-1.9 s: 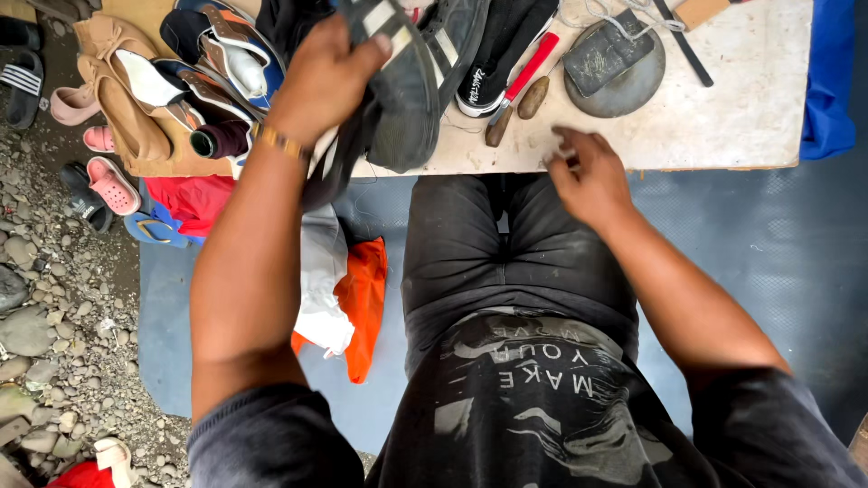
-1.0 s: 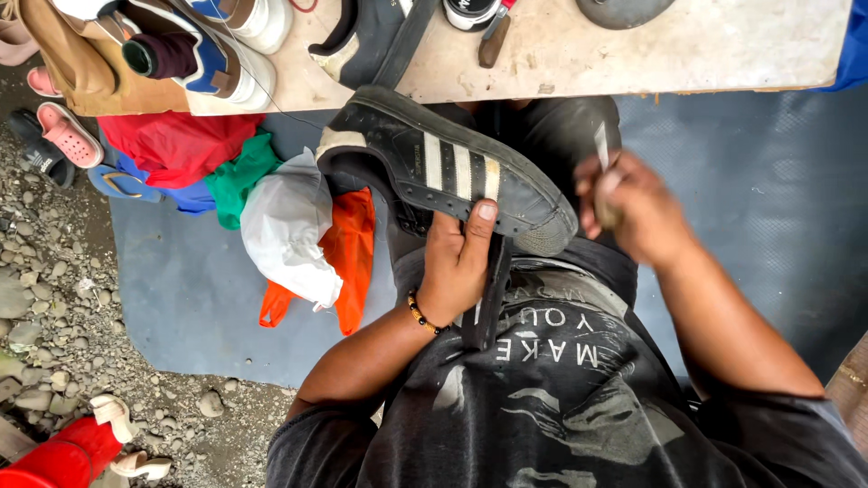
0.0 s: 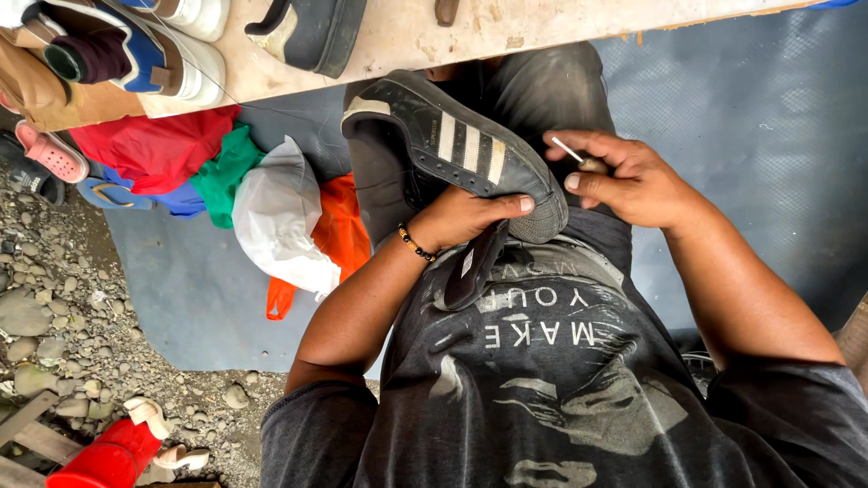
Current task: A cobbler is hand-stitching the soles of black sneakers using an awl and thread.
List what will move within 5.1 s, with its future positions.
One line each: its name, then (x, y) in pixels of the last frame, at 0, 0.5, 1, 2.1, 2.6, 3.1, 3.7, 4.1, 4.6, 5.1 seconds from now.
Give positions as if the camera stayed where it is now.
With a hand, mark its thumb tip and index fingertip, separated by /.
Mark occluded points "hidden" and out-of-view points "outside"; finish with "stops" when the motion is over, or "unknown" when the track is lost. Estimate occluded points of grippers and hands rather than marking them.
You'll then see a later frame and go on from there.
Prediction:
black sneaker with white stripes: (458, 149) (457, 146) (458, 145) (461, 145) (463, 147) (464, 145) (464, 145) (475, 145) stops
wooden-handled stitching awl: (586, 163) (592, 197) (669, 202) (604, 217) (596, 218) (610, 213) (591, 216) (592, 205) (589, 196) (580, 191)
left hand: (531, 204)/(535, 173) (524, 206)/(532, 178) (522, 215)/(530, 188) (525, 202)/(533, 183) (525, 204)/(535, 187) (524, 206)/(533, 185) (524, 205)/(536, 188) (535, 197)/(549, 189) (542, 192)/(552, 188) (540, 191)/(544, 188)
right hand: (568, 183)/(548, 141) (575, 207)/(576, 219) (668, 186)/(652, 187) (597, 224)/(575, 197) (588, 219)/(565, 197) (592, 222)/(577, 199) (589, 223)/(565, 197) (601, 218)/(573, 188) (596, 214)/(581, 200) (591, 207)/(595, 210)

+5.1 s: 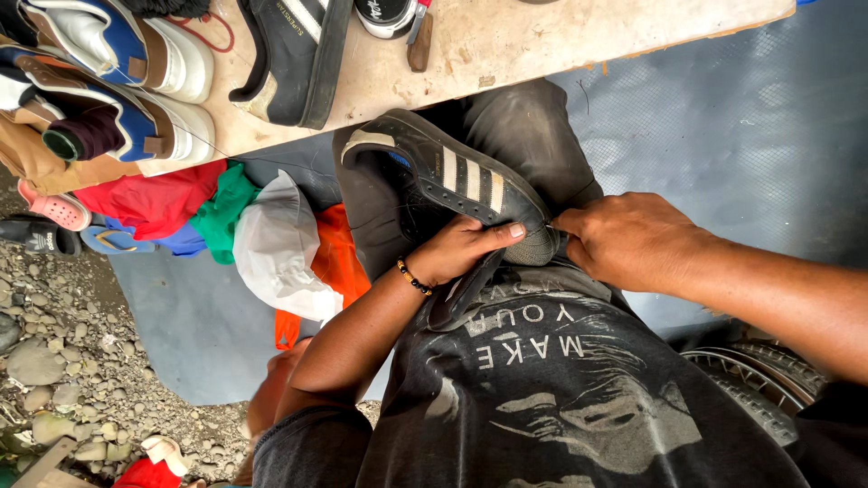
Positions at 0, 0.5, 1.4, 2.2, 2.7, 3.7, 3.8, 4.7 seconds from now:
black sneaker with white stripes: (456, 179) (455, 179) (453, 181) (455, 183) (459, 180) (461, 198) (461, 198) (463, 179)
wooden-handled stitching awl: (559, 228) (555, 228) (552, 231) (577, 225) (588, 215) (585, 221) (585, 223) (568, 222)
left hand: (523, 225)/(528, 219) (511, 230)/(516, 226) (526, 225)/(531, 222) (515, 218)/(506, 242) (459, 226)/(452, 216) (423, 223)/(422, 225) (428, 213)/(425, 212) (461, 219)/(481, 217)
right hand: (571, 241)/(576, 242) (571, 248)/(575, 242) (566, 247)/(572, 241) (574, 235)/(573, 224) (576, 225)/(569, 215) (578, 233)/(570, 217) stops

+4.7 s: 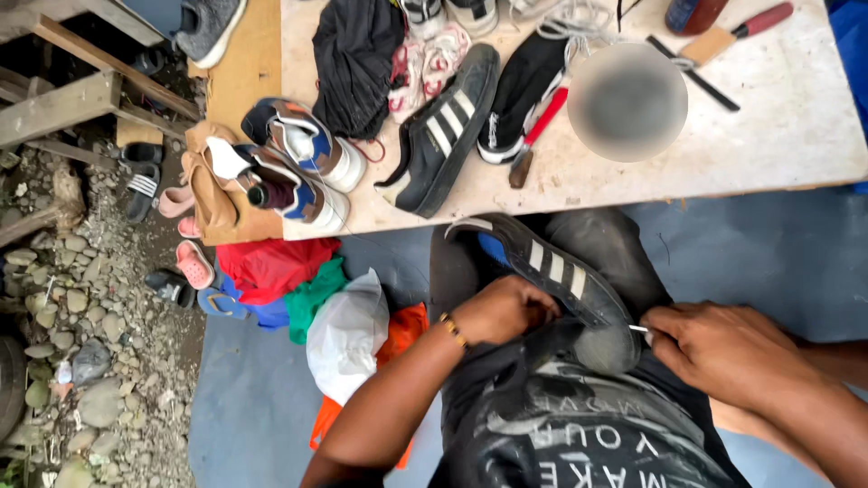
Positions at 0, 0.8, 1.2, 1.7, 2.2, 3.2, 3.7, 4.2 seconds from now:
black sneaker with white stripes: (545, 279) (545, 278) (547, 285) (546, 282) (549, 286) (556, 283) (571, 282) (563, 286)
wooden-handled stitching awl: (647, 331) (635, 337) (652, 336) (685, 338) (660, 347) (670, 348) (678, 346) (684, 331)
left hand: (539, 314)/(558, 318) (569, 319)/(590, 313) (578, 326)/(586, 324) (586, 328)/(597, 318) (581, 323)/(590, 314) (566, 299)/(575, 294) (530, 297)/(542, 295) (517, 295)/(527, 285)
right hand: (657, 338)/(652, 333) (642, 343)/(656, 346) (637, 342)/(674, 345) (642, 341)/(710, 352) (660, 349)/(646, 349) (671, 355)/(655, 351) (633, 367)/(659, 347) (683, 340)/(666, 323)

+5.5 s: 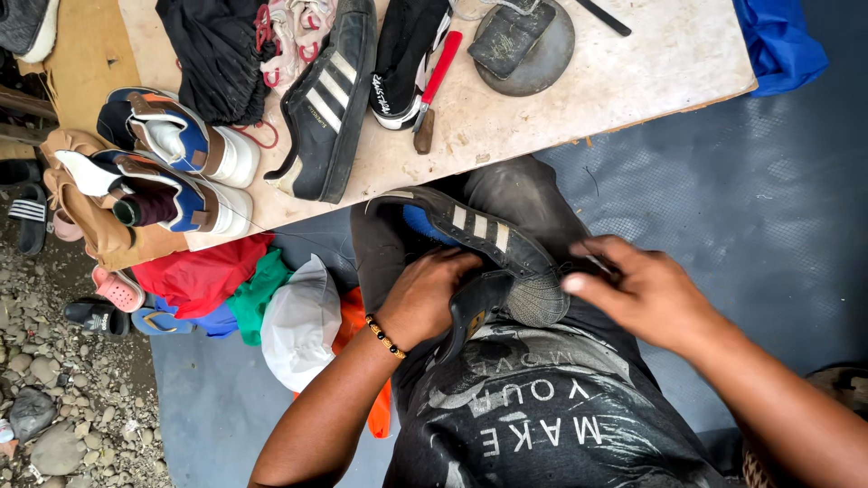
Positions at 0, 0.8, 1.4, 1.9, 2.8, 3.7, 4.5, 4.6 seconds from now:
black sneaker with white stripes: (475, 244) (471, 244) (468, 249) (466, 244) (454, 259) (389, 289) (359, 308) (359, 317)
wooden-handled stitching awl: (605, 268) (581, 276) (681, 247) (598, 280) (627, 233) (623, 244) hidden hidden
left hand: (489, 287)/(488, 272) (432, 263)/(402, 282) (408, 252)/(401, 246) (517, 281)/(529, 277) (519, 287)/(526, 270) (458, 274)/(469, 261) (413, 288)/(428, 279) (421, 300)/(432, 290)
right hand: (568, 294)/(572, 255) (544, 301)/(582, 297) (641, 244)/(645, 238) (571, 298)/(555, 287) (596, 234)/(592, 229) (615, 249)/(611, 258) (594, 237)/(591, 251) (594, 244)/(592, 256)

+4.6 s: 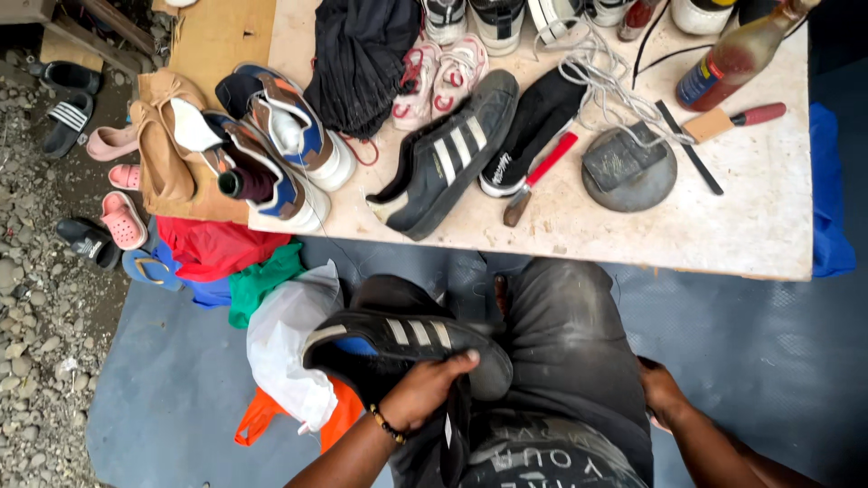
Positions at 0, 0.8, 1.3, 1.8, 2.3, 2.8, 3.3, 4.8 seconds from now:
black sneaker with white stripes: (410, 348) (393, 419) (427, 382) (472, 327) (477, 330) stops
wooden-handled stitching awl: hidden hidden (622, 348) (597, 349) (608, 351) (599, 372) (582, 357) (578, 372)
left hand: (475, 358)/(479, 350) (459, 428)/(454, 401) (490, 378)/(498, 362) (546, 343)/(551, 341) (535, 370)/(529, 361) (540, 376)/(541, 352) stops
right hand: (622, 367)/(615, 377) (605, 366)/(617, 391) (611, 342)/(607, 343) (568, 357)/(551, 332) (602, 361)/(588, 358) (593, 382)/(576, 355) (570, 362)/(566, 353) (594, 386)/(573, 367)

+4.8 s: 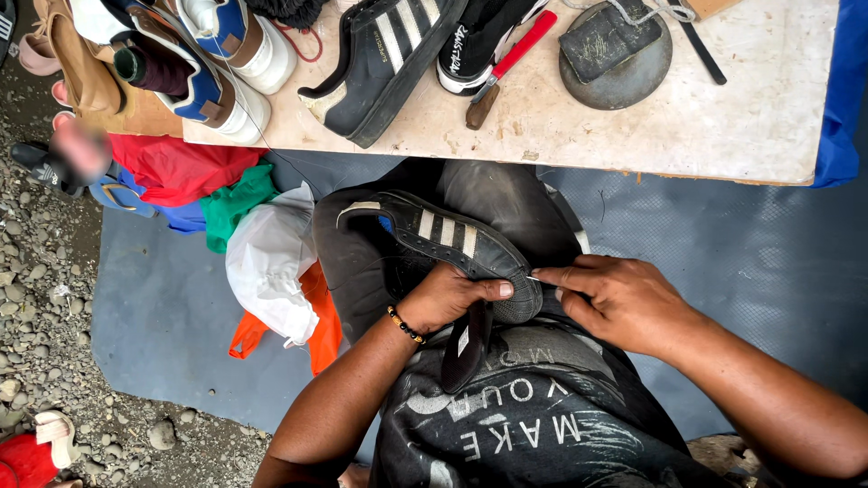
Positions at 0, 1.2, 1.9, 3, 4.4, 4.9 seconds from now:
wooden-handled stitching awl: (545, 281) hidden (567, 269) (578, 266) (554, 270) (556, 269)
left hand: (514, 291)/(516, 266) (516, 289)/(512, 267) (482, 297)/(483, 272) (408, 248)/(405, 242) (477, 284)/(475, 273) (414, 250)/(422, 240)
right hand: (562, 294)/(541, 275) (542, 294)/(546, 288) (565, 279)/(564, 268) (569, 271)/(554, 263) (556, 277)/(572, 273) (553, 272)/(568, 274)

